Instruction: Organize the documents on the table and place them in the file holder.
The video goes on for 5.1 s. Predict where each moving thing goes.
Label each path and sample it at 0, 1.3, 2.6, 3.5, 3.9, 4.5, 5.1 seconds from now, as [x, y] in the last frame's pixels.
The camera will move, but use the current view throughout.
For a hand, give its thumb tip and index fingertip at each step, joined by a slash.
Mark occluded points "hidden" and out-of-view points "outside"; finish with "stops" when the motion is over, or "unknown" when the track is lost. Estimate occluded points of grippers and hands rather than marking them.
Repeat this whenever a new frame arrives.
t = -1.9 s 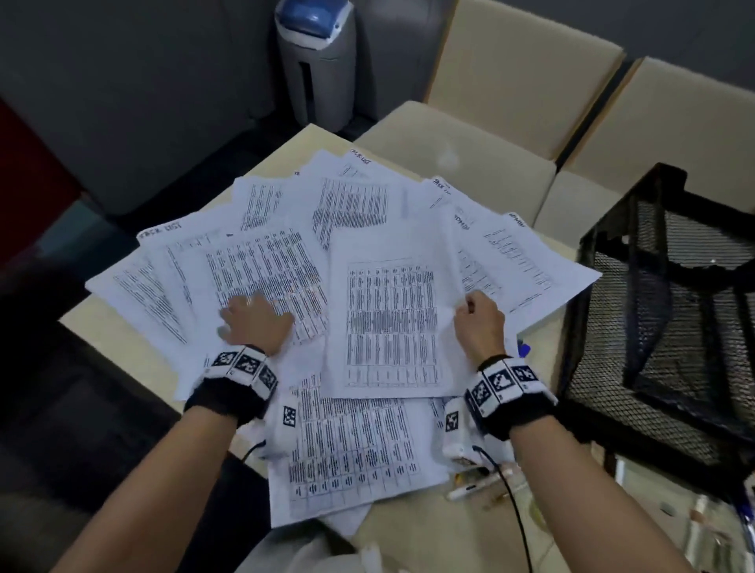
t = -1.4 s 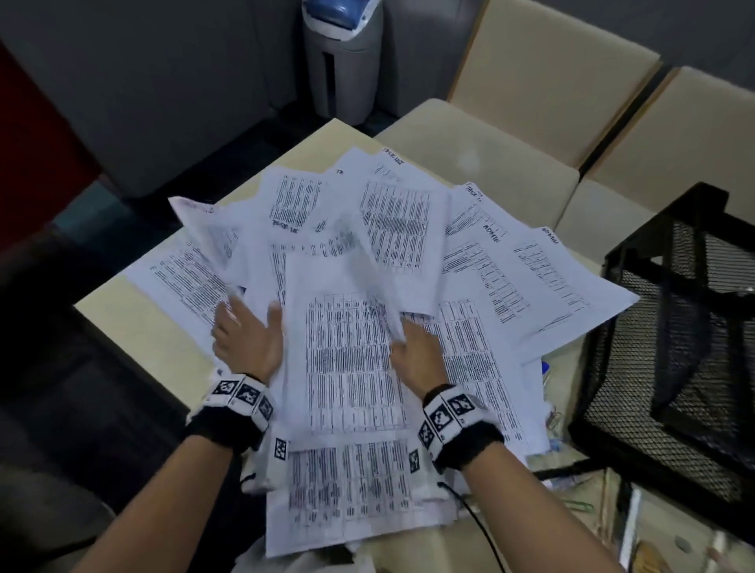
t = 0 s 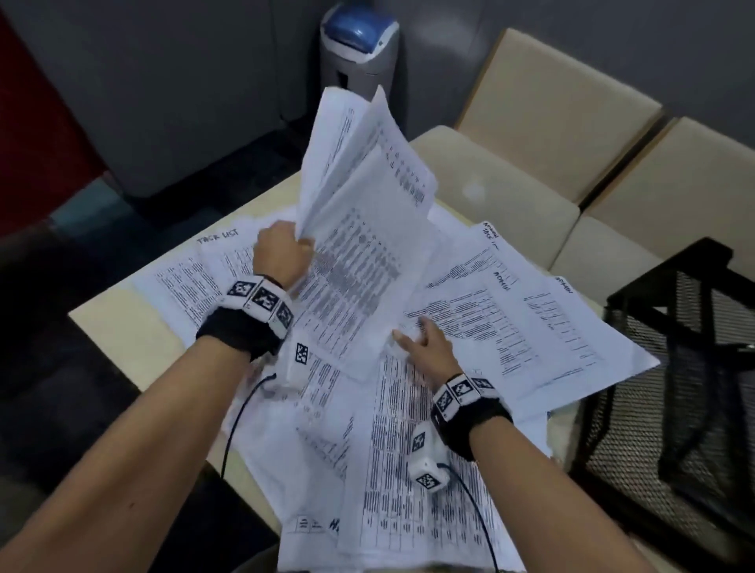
stack of printed sheets: [357, 242] [422, 293] [746, 418] outside stops
stack of sheets marked ADMIN: hidden hidden hidden [366, 412] [422, 345] [402, 376] [467, 356]
left hand: [306, 236]/[297, 240] [393, 327]/[386, 304] [648, 394]/[645, 350] [363, 357]/[335, 351] [343, 270]/[336, 300] [364, 319]/[355, 343] [427, 272]/[389, 295]
right hand: [387, 327]/[412, 321] [473, 342]/[477, 350] outside [441, 394]/[439, 391] [521, 336]/[507, 339] [465, 385]/[472, 373] [536, 395]/[554, 391]

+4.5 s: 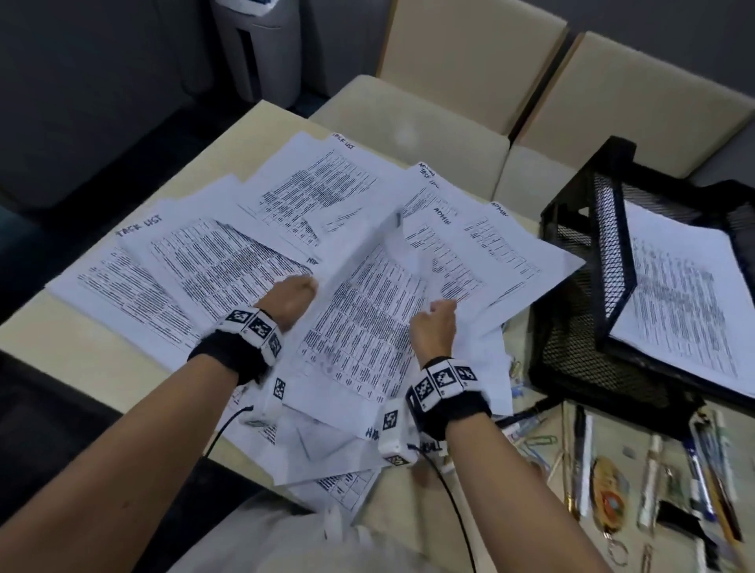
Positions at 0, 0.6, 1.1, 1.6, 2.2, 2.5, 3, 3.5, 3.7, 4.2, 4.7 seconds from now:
stack of sheets marked ADMIN: [366, 325] [423, 293] [438, 262] [458, 101] [384, 212] [423, 229] [492, 158] [347, 396] [371, 317] [382, 280] [610, 152]
left hand: [316, 279]/[313, 304] [369, 220]/[337, 251] [394, 258]/[394, 261] [367, 129]/[344, 83] [318, 174]/[279, 149] [269, 176]/[277, 173] [274, 269]/[261, 268] [312, 296]/[280, 308] [320, 269]/[305, 265] [347, 285]/[325, 252] [555, 119]/[552, 111]
right hand: [426, 319]/[430, 307] [490, 313]/[505, 306] [470, 296]/[500, 278] [523, 180]/[546, 138] [483, 231]/[490, 207] [530, 210]/[529, 227] [645, 159]/[637, 148] [409, 331]/[408, 310] [456, 269]/[480, 227] [471, 290]/[488, 259] [661, 305]/[673, 299]

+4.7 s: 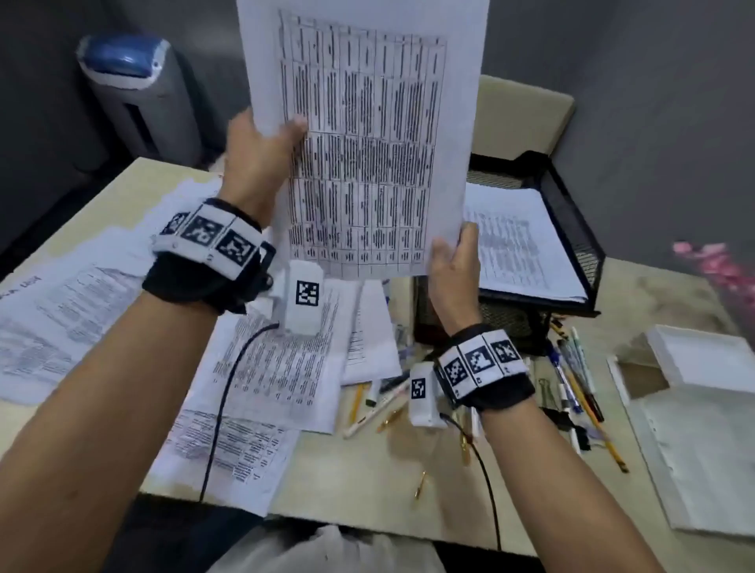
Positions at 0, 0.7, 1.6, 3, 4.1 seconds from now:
stack of sheets marked ADMIN: [363, 136] [498, 235] stops
stack of sheets marked TASK LIST: hidden hidden [269, 250] [198, 217] [134, 329]
left hand: [301, 117]/[300, 113] [465, 242]/[463, 229] [220, 313]/[199, 282] [129, 215]/[132, 218] [67, 351]/[52, 358]
right hand: [441, 239]/[445, 231] [545, 285]/[569, 260] [289, 275]/[312, 279] [320, 311]/[326, 300] [309, 145]/[312, 128]

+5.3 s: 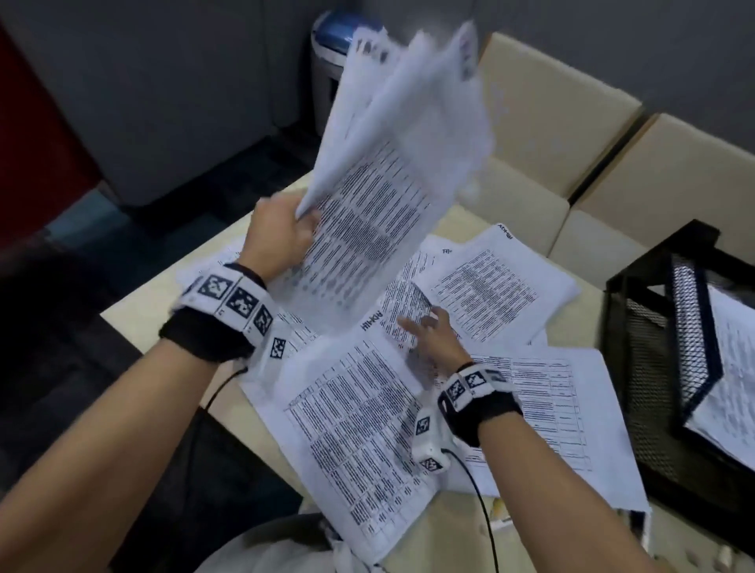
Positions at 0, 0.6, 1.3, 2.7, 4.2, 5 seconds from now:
stack of sheets marked TASK LIST: [377, 189] [422, 281] [500, 365] [643, 454] [644, 400] [644, 400]
thick stack of sheets marked ADMIN: hidden hidden hidden hidden [386, 398] [480, 218]
left hand: [309, 210]/[309, 221] [433, 219]/[391, 182] [509, 324]/[496, 323] [555, 397]/[528, 324] [281, 292]/[242, 278] [317, 258]/[267, 261]
right hand: [396, 315]/[429, 301] [496, 266]/[537, 247] [592, 408]/[591, 391] [691, 491]/[695, 490] [424, 358]/[430, 338] [505, 242]/[514, 234]

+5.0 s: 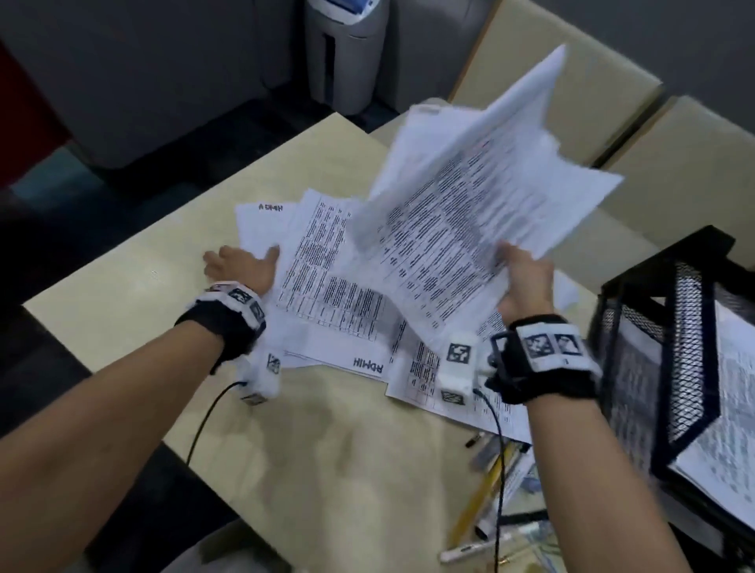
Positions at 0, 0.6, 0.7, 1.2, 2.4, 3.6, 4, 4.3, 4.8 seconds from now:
thick stack of sheets marked ADMIN: [466, 213] [319, 233] [313, 173] [338, 128] [382, 357] [504, 227] [424, 347] [407, 337] [465, 276]
left hand: [279, 247]/[223, 248] [260, 236]/[268, 256] [257, 183]/[259, 202] [283, 153]/[286, 151] [329, 333]/[314, 324] [401, 225]/[397, 211] [403, 263]/[390, 243] [373, 286]/[379, 267] [401, 187]/[394, 194]
right hand: [492, 243]/[503, 233] [400, 346]/[436, 305] [392, 357]/[425, 313] [432, 368]/[494, 357] outside/[750, 261] [570, 285]/[589, 262] [512, 346]/[558, 303] [503, 335]/[562, 295] [616, 278]/[619, 273]

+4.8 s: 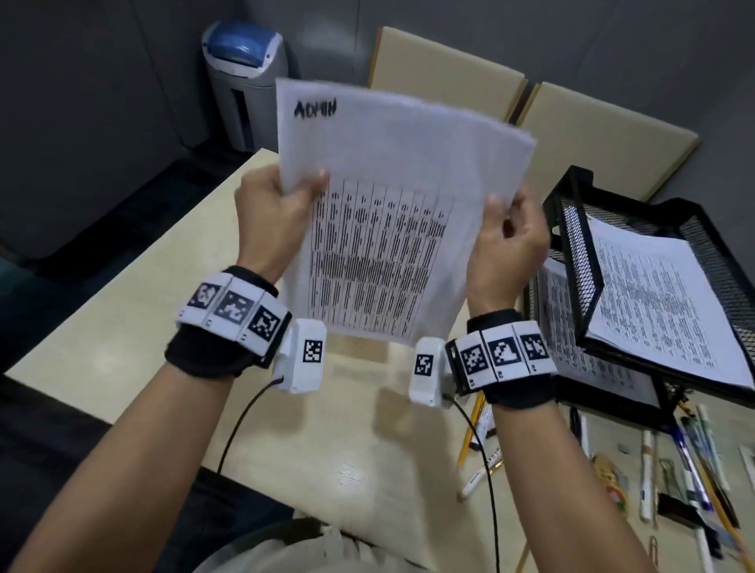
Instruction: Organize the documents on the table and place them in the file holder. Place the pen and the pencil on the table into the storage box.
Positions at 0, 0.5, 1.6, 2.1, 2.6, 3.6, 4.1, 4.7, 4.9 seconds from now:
thick stack of sheets marked ADMIN: [389, 219] [371, 273] [624, 394] [635, 401] [608, 381] [628, 380] stops
slim white pen: [587, 460] [587, 460] [587, 460] [587, 460] [587, 460] [587, 460] [585, 474] [629, 448] [630, 466]
white marker with orange bands: [646, 475] [646, 475] [646, 475] [646, 475] [646, 475] [646, 475] [659, 466] hidden hidden
short white pen: [702, 543] [702, 543] [702, 543] [702, 543] [702, 543] [702, 543] [702, 543] [704, 518] [690, 514]
left hand: [327, 168]/[324, 176] [326, 300]/[319, 278] [558, 354]/[564, 348] [571, 362]/[570, 378] [568, 346]/[552, 324] [590, 387]/[575, 371] [621, 446]/[618, 449] [657, 424]/[674, 450] [662, 435]/[682, 461]
right hand: [490, 195]/[490, 190] [443, 293]/[445, 292] [671, 401]/[659, 393] [691, 414]/[676, 410] [642, 375]/[648, 361] [666, 459]/[667, 466] [667, 496]/[654, 489] [753, 543]/[742, 542] outside/[748, 568]

